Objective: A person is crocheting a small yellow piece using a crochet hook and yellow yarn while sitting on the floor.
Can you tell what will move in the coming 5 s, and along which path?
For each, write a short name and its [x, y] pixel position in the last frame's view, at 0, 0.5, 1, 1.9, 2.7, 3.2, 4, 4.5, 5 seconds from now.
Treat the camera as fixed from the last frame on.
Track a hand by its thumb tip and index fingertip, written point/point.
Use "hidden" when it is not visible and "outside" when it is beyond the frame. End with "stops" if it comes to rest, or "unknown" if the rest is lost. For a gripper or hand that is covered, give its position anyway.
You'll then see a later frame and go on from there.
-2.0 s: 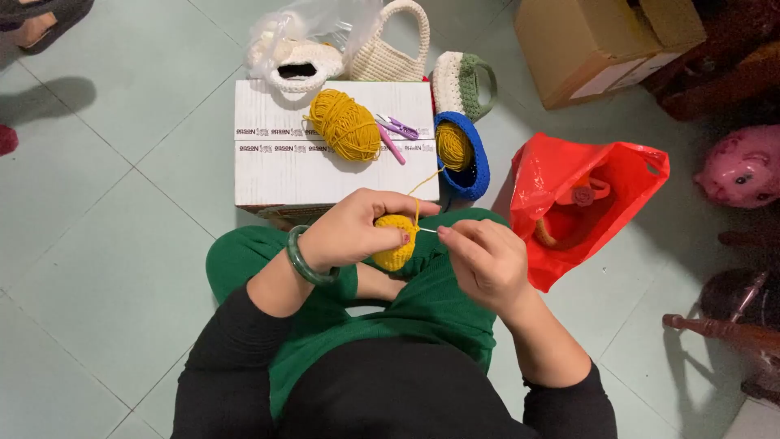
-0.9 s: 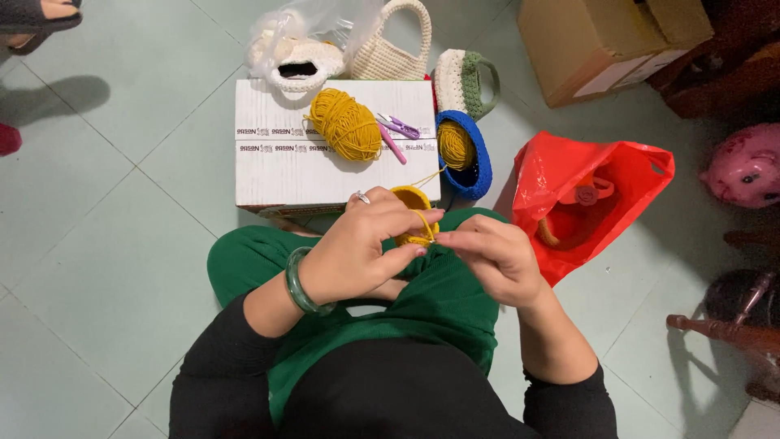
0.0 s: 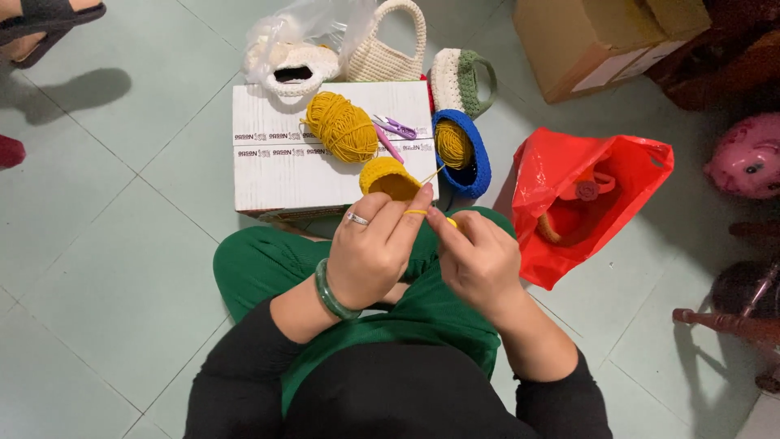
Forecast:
small yellow crochet piece: [389, 183] [397, 200] [418, 197] [411, 218] [409, 241] [395, 256] [412, 227] [409, 220] [418, 198]
yellow-handled crochet hook: [447, 221] [440, 220] [443, 213] [442, 227] [446, 231] [445, 247] [445, 248] [453, 245] [444, 216]
left hand: [415, 212]/[437, 189] [414, 224]/[418, 194] [435, 222]/[432, 185] [422, 229]/[429, 213] [415, 238]/[429, 200] [403, 248]/[437, 212] [414, 252]/[433, 239] [412, 249]/[430, 238] [434, 224]/[428, 179]
right hand: [454, 229]/[428, 210] [441, 223]/[420, 211] [449, 214]/[437, 201] [439, 233]/[422, 215] [451, 229]/[438, 220] [450, 247]/[437, 240] [455, 252]/[436, 245] [462, 245]/[433, 238] [446, 222]/[436, 208]

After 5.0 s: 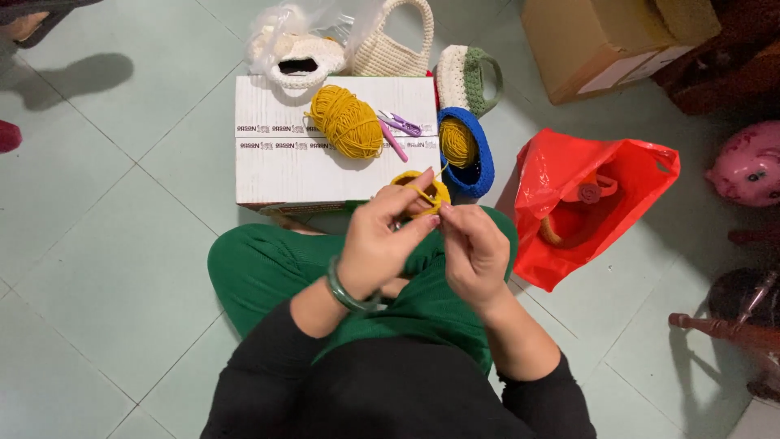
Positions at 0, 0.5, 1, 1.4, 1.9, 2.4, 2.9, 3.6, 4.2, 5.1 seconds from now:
small yellow crochet piece: [422, 195] [415, 222] [430, 209] [413, 233] [399, 249] [406, 245] [427, 227] [417, 220] [407, 211] [406, 206]
yellow-handled crochet hook: [447, 213] [444, 226] [444, 240] [450, 222] [449, 237] [455, 234] [452, 234] [450, 232] [459, 235] [460, 232]
left hand: [437, 222]/[432, 176] [442, 239]/[439, 211] [430, 216]/[445, 186] [421, 232]/[435, 188] [402, 242]/[441, 212] [412, 243]/[439, 220] [432, 236]/[449, 226] [422, 240]/[437, 227] [429, 243]/[436, 230] [433, 236]/[436, 222]
right hand: [449, 220]/[440, 205] [459, 232]/[435, 216] [449, 221]/[441, 196] [453, 222]/[444, 213] [459, 235]/[440, 229] [464, 236]/[445, 230] [454, 241]/[442, 220] [456, 236]/[437, 227] [467, 236]/[436, 226] [468, 235]/[436, 221]

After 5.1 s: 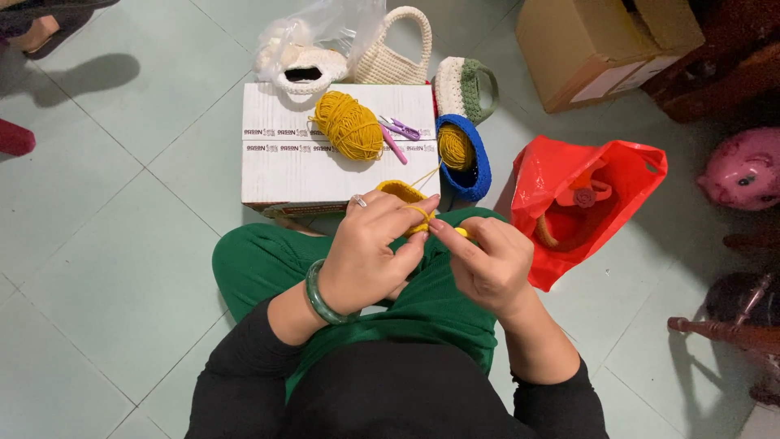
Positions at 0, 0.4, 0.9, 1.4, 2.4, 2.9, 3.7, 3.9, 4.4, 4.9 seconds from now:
small yellow crochet piece: [403, 204] [410, 204] [420, 227] [418, 242] [419, 217] [415, 202] [414, 231] [414, 235] [410, 237] [411, 242]
yellow-handled crochet hook: [456, 230] [453, 229] [449, 232] [459, 247] [460, 236] [456, 229] [457, 232] [447, 233] [455, 238] [457, 244]
left hand: [429, 233]/[432, 219] [433, 233]/[436, 220] [434, 243]/[437, 223] [424, 255]/[435, 243] [432, 237]/[436, 224] [438, 226]/[443, 217] [416, 236]/[429, 217] [421, 240]/[435, 221] [421, 251]/[428, 235] [420, 258]/[437, 236]
right hand: [464, 234]/[432, 219] [462, 235]/[434, 215] [451, 233]/[438, 227] [465, 247]/[441, 245] [466, 236]/[436, 226] [462, 235]/[438, 218] [462, 233]/[436, 218] [457, 239]/[434, 227] [459, 241]/[432, 227] [462, 247]/[435, 233]

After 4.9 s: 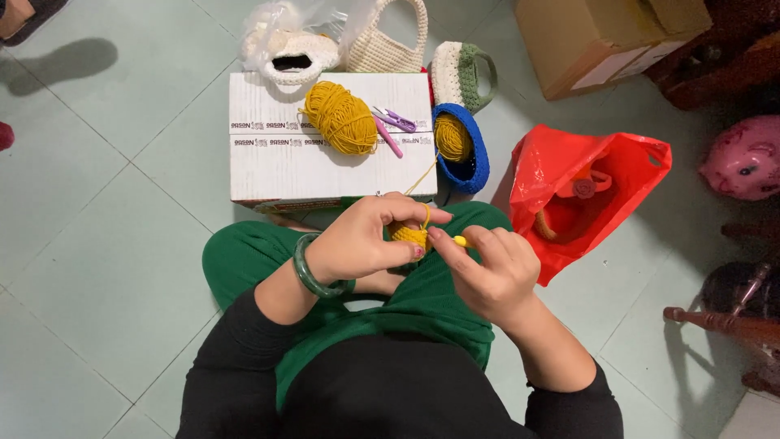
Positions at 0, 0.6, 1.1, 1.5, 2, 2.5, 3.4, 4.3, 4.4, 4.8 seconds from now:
small yellow crochet piece: [409, 239] [411, 245] [406, 197] [423, 228] [417, 233] [409, 237] [416, 230] [425, 222] [423, 226] [412, 211]
left hand: [419, 255]/[436, 233] [416, 259]/[442, 233] [433, 230]/[449, 218] [430, 235]/[443, 208] [437, 243]/[426, 235] [418, 249]/[412, 243] [426, 246]/[424, 238] [429, 237]/[439, 221] [426, 236]/[435, 216] [421, 236]/[433, 218]
right hand: [461, 242]/[434, 229] [463, 249]/[433, 239] [452, 238]/[435, 217] [447, 238]/[437, 218] [453, 237]/[444, 216] [458, 235]/[442, 225] [443, 238]/[432, 221] [458, 238]/[451, 215] [458, 242]/[453, 222] [466, 235]/[438, 227]

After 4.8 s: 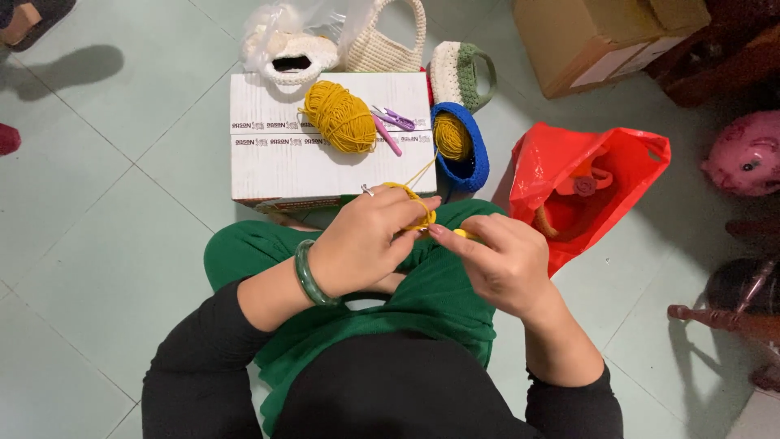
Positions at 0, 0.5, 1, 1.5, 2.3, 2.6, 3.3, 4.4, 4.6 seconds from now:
small yellow crochet piece: [411, 209] [399, 188] [422, 193] [416, 212] [418, 222] [411, 234] [406, 244] [416, 226] [404, 197]
yellow-handled crochet hook: [456, 232] [455, 229] [445, 209] [443, 218] [444, 213] [448, 225] [447, 243] [457, 234] [458, 231]
left hand: [420, 234]/[431, 216] [422, 219]/[439, 204] [435, 209]/[435, 173] [432, 225]/[433, 205] [432, 231]/[437, 209] [419, 241]/[427, 230] [410, 255]/[416, 251] [420, 239]/[428, 224] [422, 225]/[436, 215]
right hand: [465, 233]/[437, 225] [464, 233]/[435, 216] [446, 212]/[442, 198] [451, 226]/[430, 211] [445, 220]/[432, 203] [449, 223]/[442, 214] [452, 244]/[439, 235] [467, 237]/[435, 226] [469, 237]/[436, 220]

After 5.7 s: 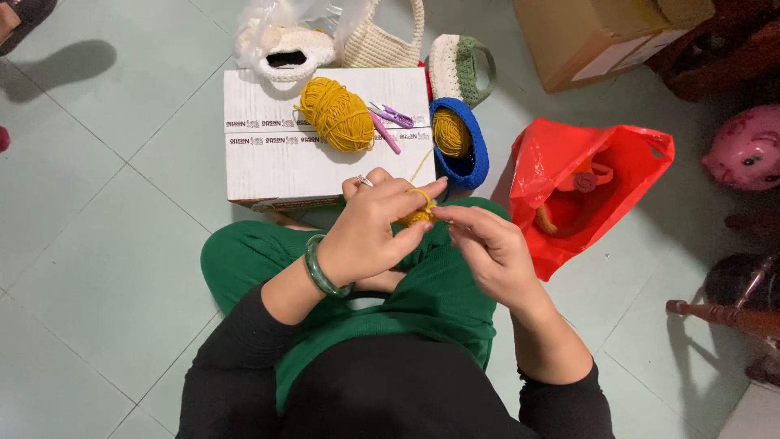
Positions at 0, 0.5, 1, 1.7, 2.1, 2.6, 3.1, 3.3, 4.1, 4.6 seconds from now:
small yellow crochet piece: [417, 212] [421, 218] [415, 240] [403, 251] [414, 247] [410, 241] [411, 235] [412, 232] [414, 223] [426, 208]
yellow-handled crochet hook: [447, 219] [449, 223] [453, 231] [453, 245] [439, 235] [443, 237] [443, 231] [444, 228] [444, 220] [443, 219]
left hand: [431, 225]/[436, 206] [446, 228]/[442, 208] [418, 244]/[425, 233] [398, 254]/[450, 218] [414, 249]/[423, 239] [414, 241]/[433, 222] [421, 203]/[444, 178] [421, 195]/[441, 163] [428, 227]/[428, 214] [438, 210]/[441, 204]
right hand: [456, 227]/[434, 210] [456, 226]/[449, 198] [455, 227]/[448, 214] [458, 249]/[447, 242] [437, 241]/[424, 227] [460, 239]/[433, 233] [460, 222]/[429, 204] [448, 214]/[428, 201] [454, 231]/[433, 211] [448, 219]/[449, 188]

